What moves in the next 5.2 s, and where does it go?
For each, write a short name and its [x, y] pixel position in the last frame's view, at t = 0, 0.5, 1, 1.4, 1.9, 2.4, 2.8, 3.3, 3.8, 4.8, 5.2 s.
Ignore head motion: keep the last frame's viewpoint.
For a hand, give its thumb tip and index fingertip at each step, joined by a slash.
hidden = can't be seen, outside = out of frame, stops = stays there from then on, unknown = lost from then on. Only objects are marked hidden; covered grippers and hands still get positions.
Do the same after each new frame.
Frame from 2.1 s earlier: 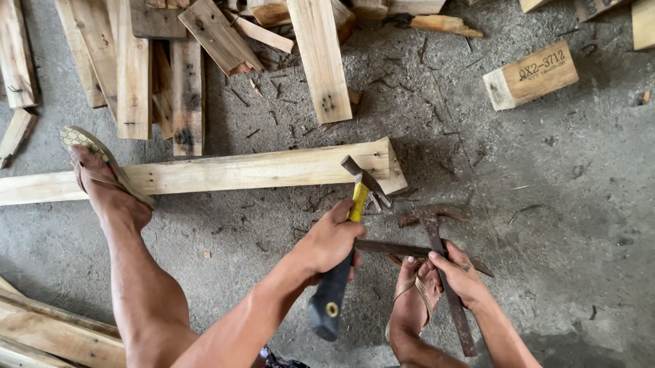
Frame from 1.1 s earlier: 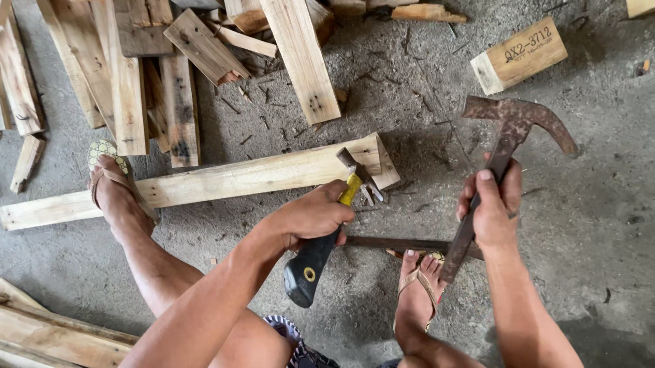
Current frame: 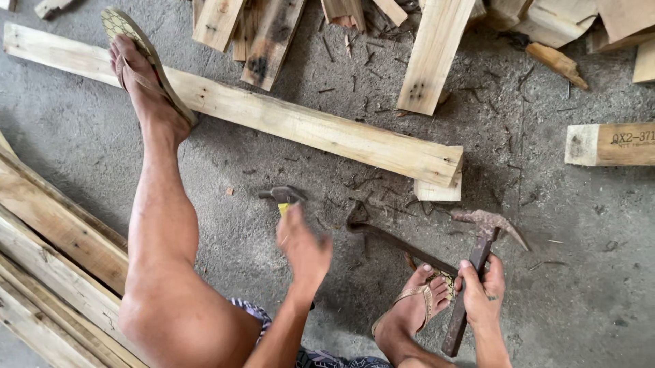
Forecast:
claw hammer with yellow and black handle: [294, 235] [275, 237] stops
rusty claw hammer: [475, 271] [462, 271] [486, 260] [483, 210] [477, 214] [520, 257] [519, 279] [562, 252] [510, 178] [391, 229] [393, 229]
long pale wooden plank: [230, 103] [223, 103] [232, 106] [256, 106] [259, 104] [239, 98] [233, 103] [236, 112] [238, 110] [223, 105] [239, 106]
left hand: [323, 232]/[295, 202] [349, 154]/[387, 125] [351, 166]/[389, 127] [367, 167]/[394, 118] [366, 169]/[395, 118] [367, 148]/[371, 117] [412, 156]/[374, 133] [418, 156]/[372, 154] [384, 126]/[383, 123] [431, 135]/[426, 129] [396, 163]/[393, 156]
right hand: [464, 264]/[472, 257] [452, 267]/[462, 255] [468, 267]/[477, 255] [472, 219]/[481, 186] [460, 220]/[472, 194] [505, 256]/[514, 241] [566, 282]/[530, 257] [551, 243]/[552, 237] [566, 172]/[523, 178] [381, 263]/[376, 251] [383, 244]/[385, 226]

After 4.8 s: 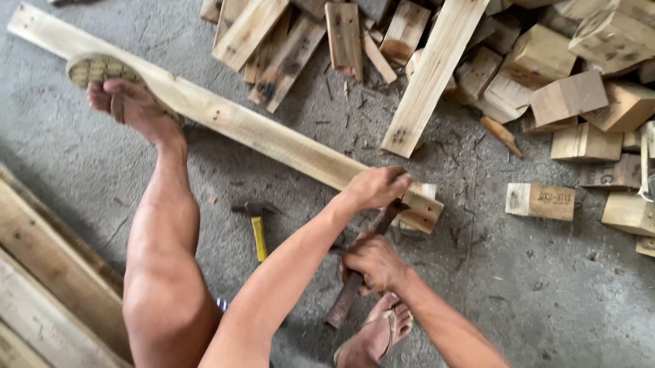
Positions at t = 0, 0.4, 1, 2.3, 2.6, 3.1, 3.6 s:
rusty claw hammer: [366, 256] [365, 258] [420, 246] hidden hidden hidden hidden
long pale wooden plank: [230, 120] [245, 124] [245, 124] [235, 114] [214, 108] [23, 21] outside
left hand: [407, 178]/[402, 173] [375, 198]/[372, 191] [75, 257]/[66, 241] [280, 230]/[277, 214] [275, 194]/[280, 188] outside/[14, 57] outside
right hand: [356, 287]/[353, 274] [355, 272]/[358, 255] [433, 231]/[432, 238] [399, 214]/[409, 172] [329, 157]/[334, 110] [265, 156]/[259, 87] [265, 186]/[273, 132]

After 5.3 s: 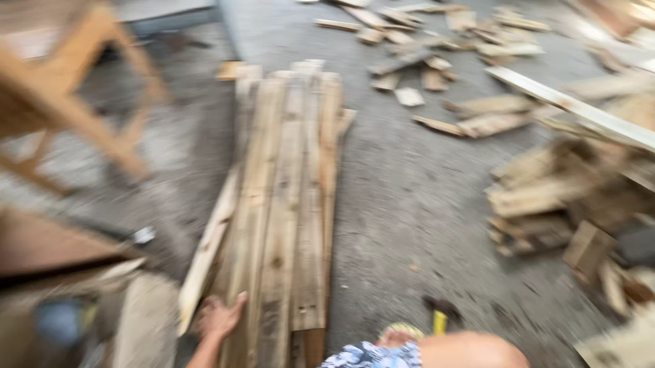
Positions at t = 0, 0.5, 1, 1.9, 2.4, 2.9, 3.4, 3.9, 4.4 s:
long whitish plank with bark edge and knot: [588, 112] [588, 112] [588, 112] outside outside [551, 81] [438, 199] [438, 226] [442, 233]
left hand: [246, 291]/[205, 291] [397, 290]/[403, 282] [474, 285]/[465, 289] outside outside [578, 91]/[577, 93] [466, 279]/[469, 276] [475, 343]/[467, 336] [481, 358]/[525, 343]

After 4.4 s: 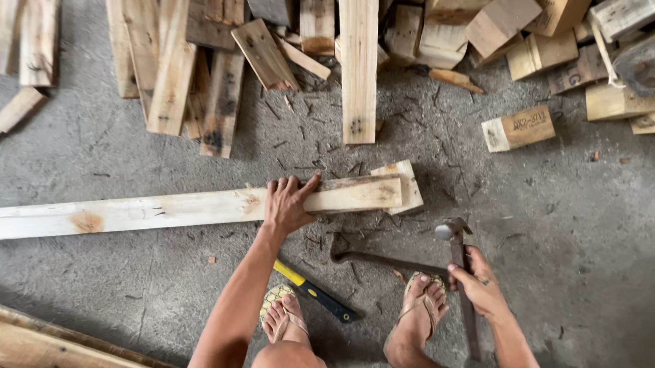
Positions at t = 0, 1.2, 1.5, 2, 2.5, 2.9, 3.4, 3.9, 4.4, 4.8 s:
rusty claw hammer: [464, 278] [417, 231] [412, 240] [431, 230] [429, 236] [438, 225] [419, 215] [446, 241] [459, 243] [429, 242]
long whitish plank with bark edge and knot: [164, 212] [162, 217] [163, 217] [161, 216] [162, 216] [161, 215] [164, 215] [149, 223] [156, 221] [156, 220]
right hand: [451, 263]/[454, 249] [408, 240]/[420, 226] [402, 243]/[409, 231] [418, 229]/[426, 231] [415, 230]/[421, 213] [426, 223]/[430, 198] [414, 218]/[425, 208] [431, 239]/[435, 236] [433, 238]/[441, 232] [413, 230]/[418, 231]

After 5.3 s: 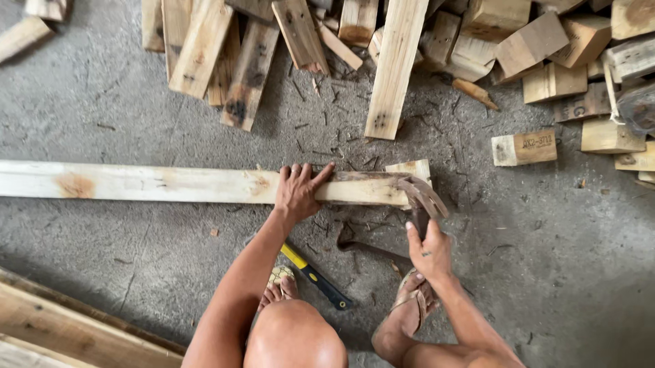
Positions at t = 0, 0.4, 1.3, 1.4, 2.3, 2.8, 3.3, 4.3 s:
rusty claw hammer: [422, 223] [434, 208] hidden hidden [425, 292] [432, 245] [429, 205] [373, 189]
long whitish plank with bark edge and knot: [164, 183] [170, 179] [203, 165] [198, 164] [307, 165] [285, 169] [280, 179] [265, 186]
pale square wooden block: [412, 174] [412, 174] [412, 174] [412, 174] [412, 174] [412, 174] [428, 179] [369, 191]
left hand: [321, 205]/[332, 163] [323, 202]/[331, 158] [142, 179]/[141, 139] [159, 177]/[149, 140] [295, 193]/[292, 148] [267, 204]/[254, 157] [265, 212]/[249, 169] [253, 217]/[233, 175]
right hand: [411, 225]/[423, 216] [426, 218]/[441, 211] unknown

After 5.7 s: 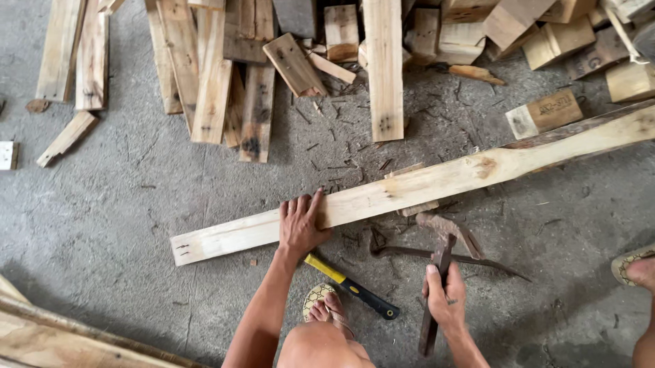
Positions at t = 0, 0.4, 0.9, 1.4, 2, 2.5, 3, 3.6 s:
rusty claw hammer: [439, 276] [420, 240] [433, 239] [423, 241] [425, 241] [432, 239] [438, 248] [425, 218]
right hand: [431, 269]/[430, 264] [408, 235]/[421, 223] [415, 238]/[428, 227] [413, 240]/[425, 232] [411, 235]/[424, 224] [420, 240]/[431, 225] [420, 243]/[431, 242] [419, 226]/[430, 214]

